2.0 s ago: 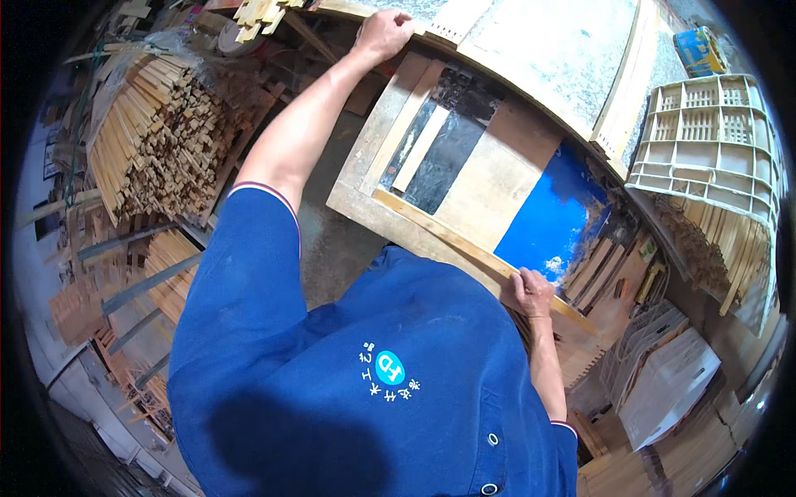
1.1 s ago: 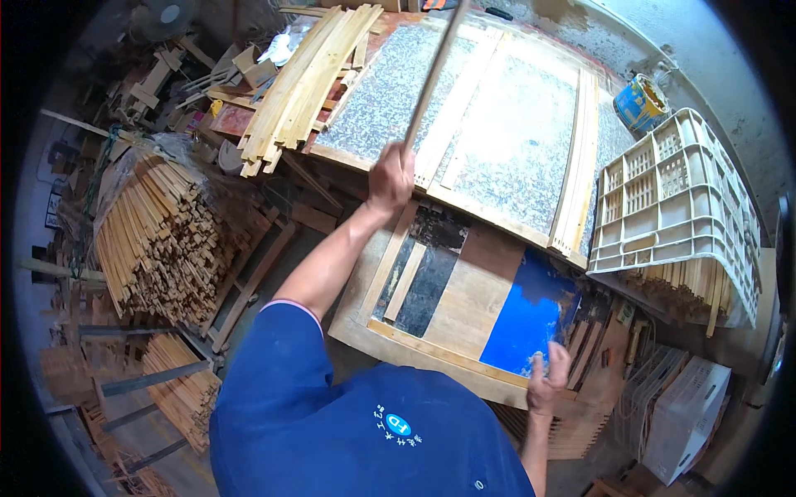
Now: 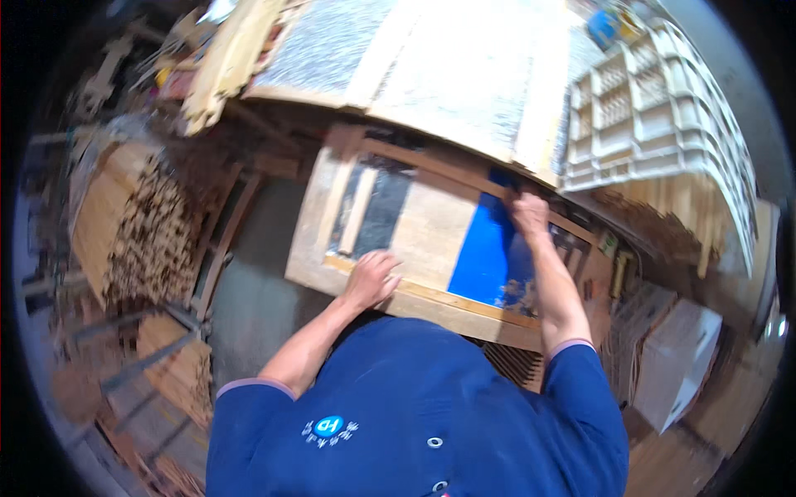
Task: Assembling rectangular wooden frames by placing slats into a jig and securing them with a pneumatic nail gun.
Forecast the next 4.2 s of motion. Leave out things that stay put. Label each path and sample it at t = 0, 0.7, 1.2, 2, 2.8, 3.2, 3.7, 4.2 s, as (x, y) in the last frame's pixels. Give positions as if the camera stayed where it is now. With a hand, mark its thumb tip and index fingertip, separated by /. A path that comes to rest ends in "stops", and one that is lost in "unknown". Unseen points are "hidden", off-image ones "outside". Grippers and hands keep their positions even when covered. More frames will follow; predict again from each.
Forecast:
bundle of short wooden slats: hidden (666, 190) (659, 188) (663, 209) (657, 230) (560, 265) (443, 242) (452, 235)
left hand: (399, 277)/(399, 261) (596, 220)/(582, 221) (634, 173)/(645, 191) (643, 191)/(639, 208) (645, 250)/(637, 236) (561, 302)/(544, 269) (458, 265)/(455, 276) (455, 268)/(455, 279)
right hand: (514, 202)/(516, 196) (664, 208)/(685, 210) (648, 188)/(672, 180) (666, 207)/(650, 213) (649, 263)/(644, 247) (571, 311)/(567, 277) (481, 242)/(481, 223) (492, 233)/(489, 217)

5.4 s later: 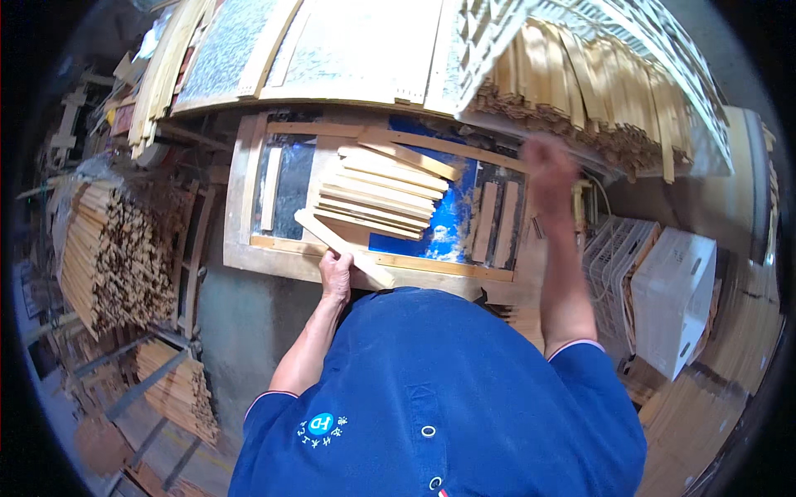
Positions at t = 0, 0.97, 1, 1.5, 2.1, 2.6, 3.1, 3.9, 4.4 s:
yellow pneumatic nail gun: (580, 199) (580, 199) (580, 199) (580, 199) (580, 199) (580, 199) (580, 199) (565, 194) (536, 185)
short wooden slat: (345, 248) (265, 173) (267, 172) (263, 185) stops
short wooden slat: hidden (469, 227) (470, 229) (504, 213) (501, 220) stops
left hand: (349, 254)/(349, 249) (278, 180)/(265, 170) (279, 178)/(266, 169) (317, 233)/(314, 216) (396, 192)/(388, 159) (382, 275)/(389, 257) (400, 271)/(401, 254) (398, 271)/(395, 253) (398, 270)/(394, 252)
right hand: (524, 147)/(529, 136) (480, 257)/(489, 242) (481, 262)/(490, 247) (502, 237)/(507, 227) (493, 254)/(498, 245) (495, 307)/(504, 299) (567, 226)/(577, 222) (560, 202)/(564, 209) (530, 191)/(539, 199)

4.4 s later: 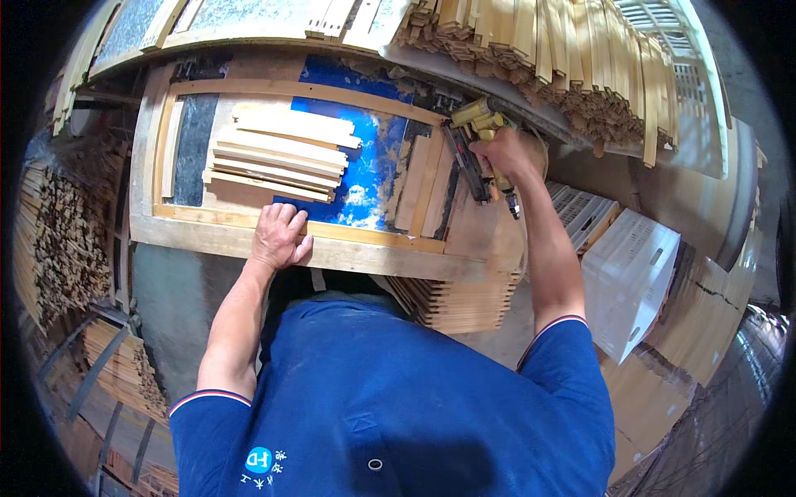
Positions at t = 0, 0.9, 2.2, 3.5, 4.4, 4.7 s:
yellow pneumatic nail gun: (480, 142) (437, 263) (181, 80) (163, 203) (163, 208) (295, 150)
left hand: (309, 236)/(303, 215) (309, 235)/(304, 214) (249, 218)/(243, 207) (259, 223)/(250, 214) (269, 226)/(264, 218) (253, 222)/(246, 211)
right hand: (472, 148)/(482, 158) (456, 277)/(448, 257) (187, 83)/(205, 76) (182, 190)/(176, 186) (190, 196)/(177, 190) (315, 179)/(322, 158)

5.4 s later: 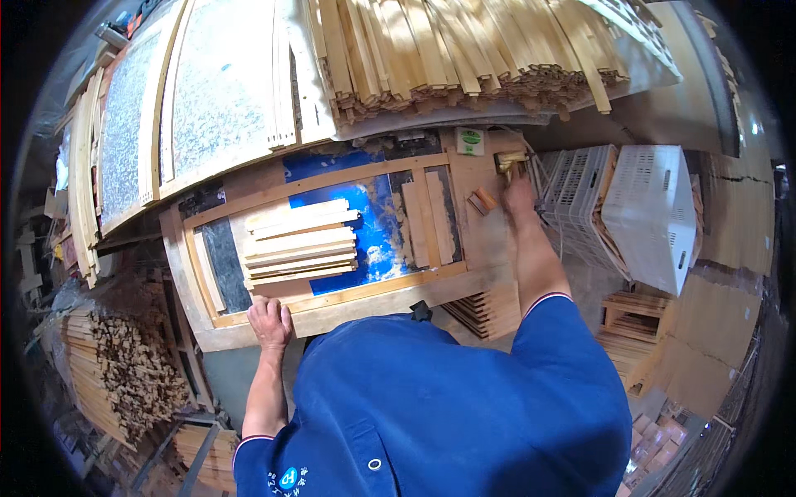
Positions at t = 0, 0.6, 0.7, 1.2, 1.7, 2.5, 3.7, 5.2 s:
long wooden slat: (346, 296) (346, 296) (327, 297) (325, 327) (437, 378) hidden hidden hidden
long wooden slat: (317, 181) (317, 181) (302, 178) (351, 202) (544, 353) (499, 322) hidden hidden
short wooden slat: (200, 273) (200, 273) (195, 275) (171, 280) (466, 309) hidden hidden hidden
short wooden slat: (425, 216) (425, 216) (430, 221) (473, 335) (501, 419) hidden hidden hidden
rectangular wooden frame: (326, 239) (326, 239) (320, 235) (339, 253) (480, 335) (489, 316) hidden hidden
long wooden slat: hidden hidden hidden hidden hidden hidden (254, 63) (330, 283)
left hand: (284, 308)/(277, 302) (291, 303)/(281, 301) (294, 303)/(281, 302) (303, 321)/(289, 312) (420, 366)/(422, 357) (365, 345)/(365, 329) (269, 138)/(263, 131) (253, 309)/(255, 297)
right hand: (510, 186)/(517, 163) (339, 185)/(351, 170) (336, 186)/(353, 167) (415, 273)/(427, 235) (453, 374)/(500, 342) (509, 320)/(496, 320) (495, 337)/(494, 338) (329, 287)/(335, 282)

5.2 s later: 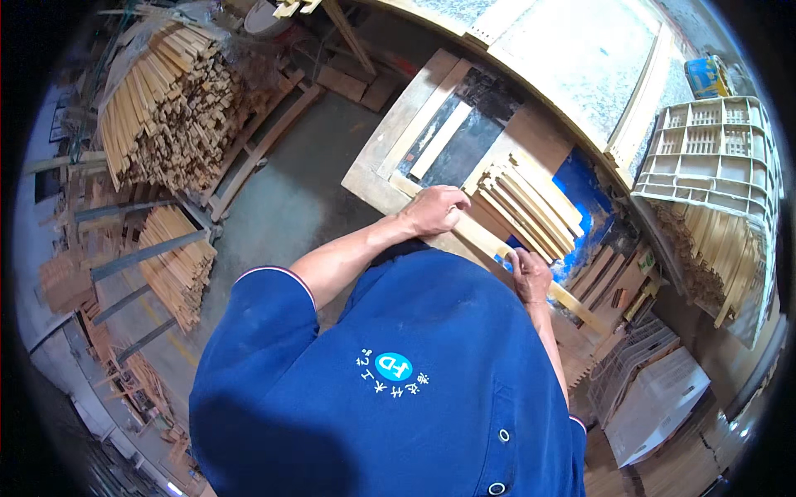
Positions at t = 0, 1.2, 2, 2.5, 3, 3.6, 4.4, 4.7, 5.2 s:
long wooden slat: (504, 15) (564, 20) (561, 174) (557, 164) stops
short wooden slat: hidden hidden (543, 182) (543, 179) (541, 168) (609, 243) (597, 266) (593, 261) (593, 260)
short wooden slat: hidden hidden hidden hidden hidden (549, 202) (561, 199) (579, 179) (510, 186)
left hand: (453, 209)/(464, 202) (484, 68)/(479, 61) (511, 215)/(521, 193) (499, 221)/(510, 210) (511, 210)/(517, 200) (530, 175)/(528, 173) (543, 192)/(537, 187) (557, 174)/(553, 170) (498, 207)/(493, 188)
right hand: (512, 253)/(516, 254) (618, 270)/(641, 254) (567, 186)/(572, 177) (539, 188)/(547, 175) (550, 183)/(559, 177) (586, 272)/(599, 260) (584, 281)/(596, 269) (578, 279)/(589, 269) (584, 275)/(597, 264)

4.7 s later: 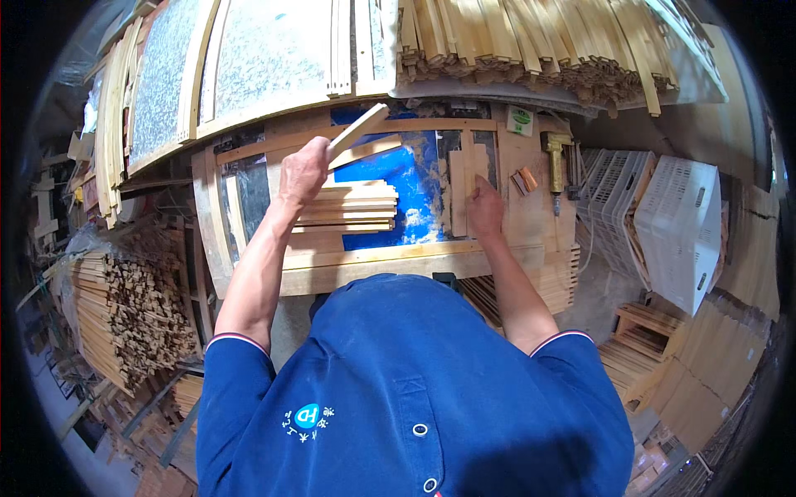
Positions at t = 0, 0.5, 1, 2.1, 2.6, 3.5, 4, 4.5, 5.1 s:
yellow pneumatic nail gun: (558, 159) (558, 159) (558, 159) (558, 159) (558, 159) (558, 159) (560, 155) (551, 161) (499, 145)
short wooden slat: (469, 171) (467, 171) (468, 173) (474, 180) (477, 179) (469, 184) stops
short wooden slat: (351, 134) (303, 202) (274, 215) (228, 206) (229, 204) (228, 219) stops
left hand: (330, 151)/(325, 151) (309, 226)/(296, 214) (280, 236)/(272, 225) (240, 210)/(231, 203) (244, 211)/(237, 204) (339, 266)/(334, 254) (360, 258)/(358, 247) (355, 256)/(352, 245) (356, 256)/(351, 244)
right hand: (470, 199)/(474, 180) (470, 192)/(475, 170) (464, 178)/(475, 158) (476, 165)/(478, 149) (478, 164)/(481, 156) (470, 177)/(472, 156) (557, 172)/(566, 160) (547, 167)/(549, 167) (498, 146)/(507, 150)

